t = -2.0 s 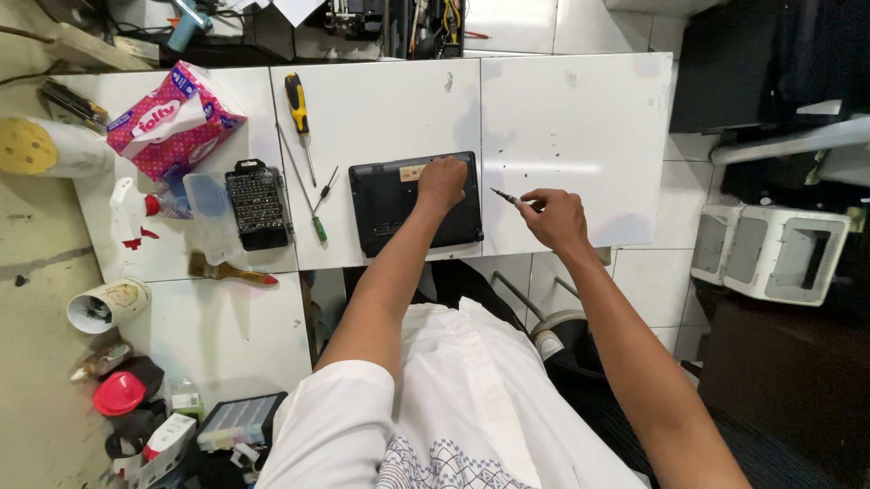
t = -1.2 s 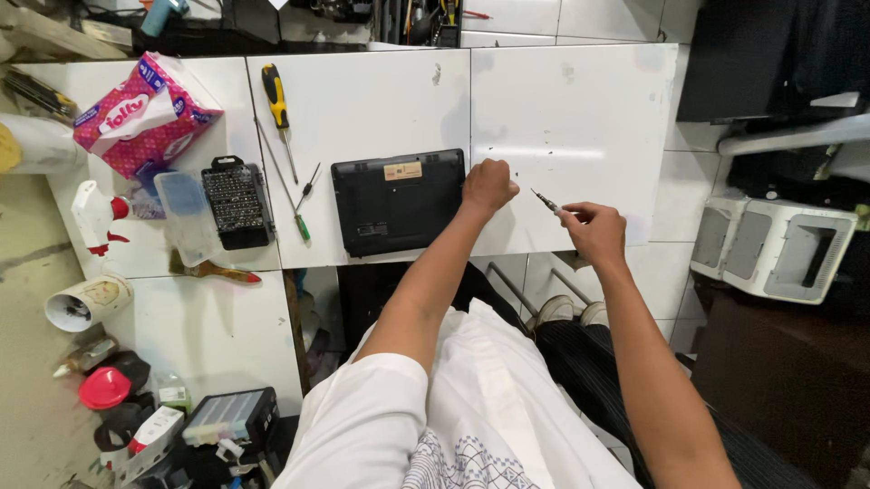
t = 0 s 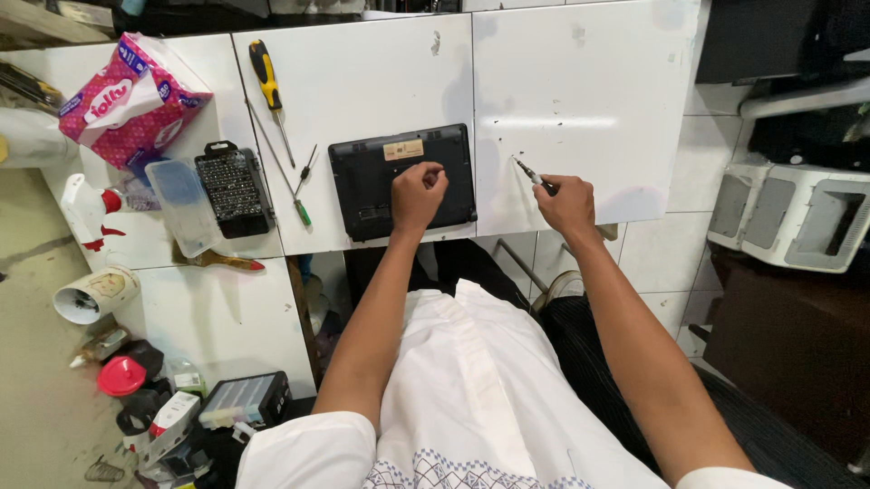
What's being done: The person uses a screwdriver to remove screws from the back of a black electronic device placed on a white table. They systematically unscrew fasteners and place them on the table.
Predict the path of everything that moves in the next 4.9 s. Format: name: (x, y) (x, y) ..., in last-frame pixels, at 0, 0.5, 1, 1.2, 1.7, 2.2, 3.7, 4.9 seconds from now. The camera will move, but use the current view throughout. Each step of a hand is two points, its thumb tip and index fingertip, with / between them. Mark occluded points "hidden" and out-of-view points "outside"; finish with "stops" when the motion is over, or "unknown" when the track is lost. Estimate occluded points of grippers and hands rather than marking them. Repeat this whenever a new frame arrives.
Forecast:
silver and black precision screwdriver: (536, 178) (531, 192) (547, 197) (547, 198) (553, 200) (580, 220) (561, 216) (407, 179)
left hand: (441, 174)/(442, 169) (488, 169)/(491, 161) (510, 151)/(531, 153) (512, 152)/(532, 152) (499, 169)/(495, 162) (528, 155)/(528, 145) (409, 102)/(403, 90) (390, 212)/(367, 174)
right hand: (539, 188)/(542, 178) (535, 204)/(537, 190) (546, 208)/(542, 189) (545, 208)/(542, 188) (556, 213)/(556, 201) (579, 234)/(582, 222) (560, 229)/(566, 217) (417, 190)/(410, 182)

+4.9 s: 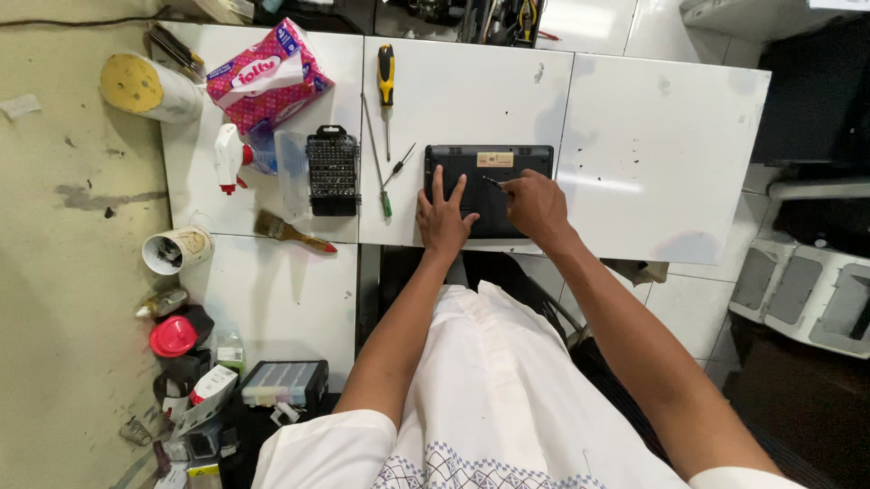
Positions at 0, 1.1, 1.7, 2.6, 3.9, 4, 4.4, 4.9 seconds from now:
silver and black precision screwdriver: (504, 187) hidden hidden (500, 181) (560, 201) (569, 212) (598, 221) (569, 206)
left hand: (475, 218)/(462, 179) (473, 219)/(460, 182) (473, 219)/(460, 183) (475, 187)/(474, 171) (486, 142)/(478, 143) (484, 128)/(483, 138) (489, 121)/(491, 117) (450, 146)/(447, 132)
right hand: (513, 198)/(506, 190) (508, 176)/(513, 182) (501, 178)/(513, 181) (509, 185)/(510, 177) (565, 210)/(568, 204) (570, 220)/(575, 215) (597, 230)/(601, 227) (573, 215)/(576, 211)

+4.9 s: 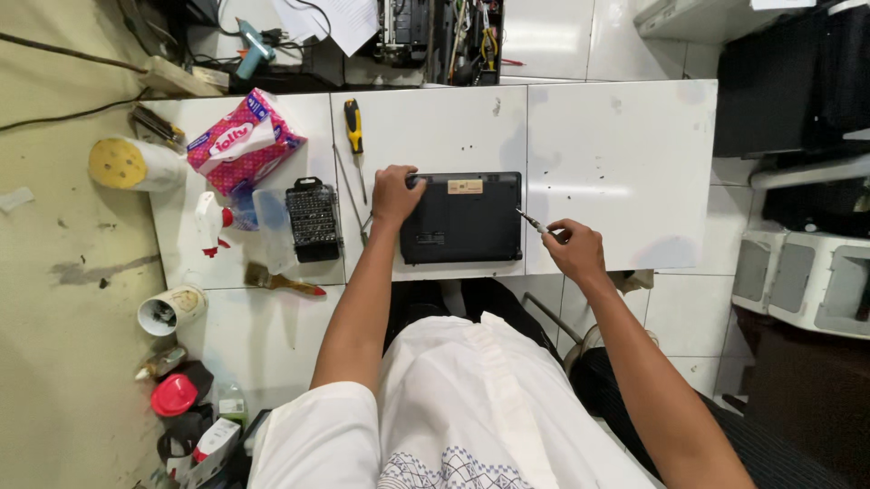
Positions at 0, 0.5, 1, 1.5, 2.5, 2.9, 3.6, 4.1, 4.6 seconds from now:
silver and black precision screwdriver: (540, 227) (501, 230) (450, 240) (437, 228) (441, 231) (443, 232) hidden hidden (442, 232)
left hand: (421, 181)/(416, 169) (428, 231)/(414, 184) (424, 237)/(416, 183) (421, 238)/(414, 185) (423, 238)/(416, 186) (421, 239)/(414, 187) (421, 239)/(414, 186) (420, 240)/(412, 188) (425, 236)/(421, 219)
right hand: (544, 236)/(548, 230) (508, 240)/(507, 229) (457, 243)/(453, 235) (440, 228)/(451, 238) (431, 222)/(431, 222) (445, 229)/(458, 235) (438, 227)/(447, 227) (438, 221)/(438, 221) (444, 231)/(458, 242)

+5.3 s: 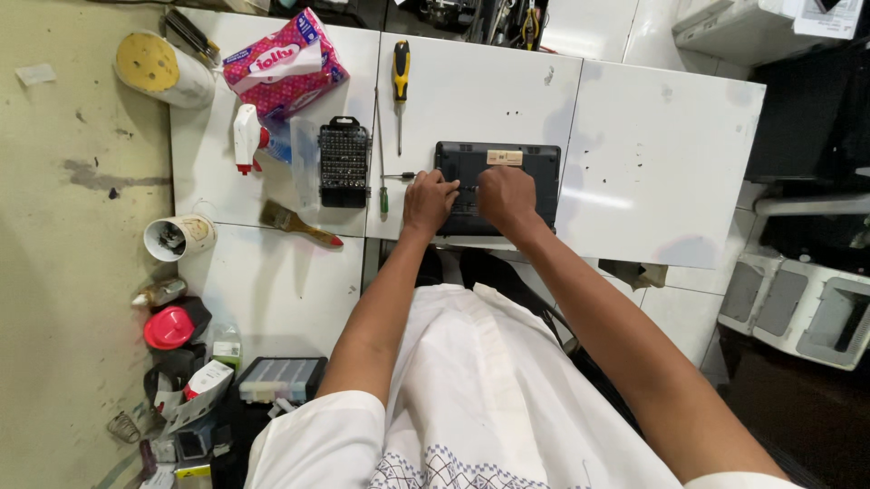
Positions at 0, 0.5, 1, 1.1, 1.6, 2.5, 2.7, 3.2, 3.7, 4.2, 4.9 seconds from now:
silver and black precision screwdriver: (477, 190) (475, 190) (528, 194) (532, 194) (571, 234) (513, 195) (480, 175) (484, 166) (483, 169) hidden hidden
thin black mini screwdriver: (406, 177) (406, 177) (406, 177) (406, 177) (406, 177) (418, 170) (421, 178) (424, 179) (422, 178) (423, 177) (403, 168)
left hand: (455, 193)/(457, 186) (458, 194)/(459, 190) (461, 194)/(456, 187) (462, 195)/(458, 187) (482, 144)/(481, 145) (441, 166)/(431, 154) (445, 180)/(432, 167) (445, 178)/(433, 168) (441, 178)/(430, 167) (442, 176)/(433, 165) (397, 178)/(402, 165)
right hand: (482, 187)/(491, 198) (483, 184)/(485, 192) (533, 204)/(535, 195) (537, 205)/(540, 196) (572, 241)/(578, 236) (521, 205)/(520, 196) (485, 183)/(484, 175) (489, 170)/(487, 164) (487, 171)/(483, 165) (480, 161)/(486, 164) (483, 161)/(489, 168)

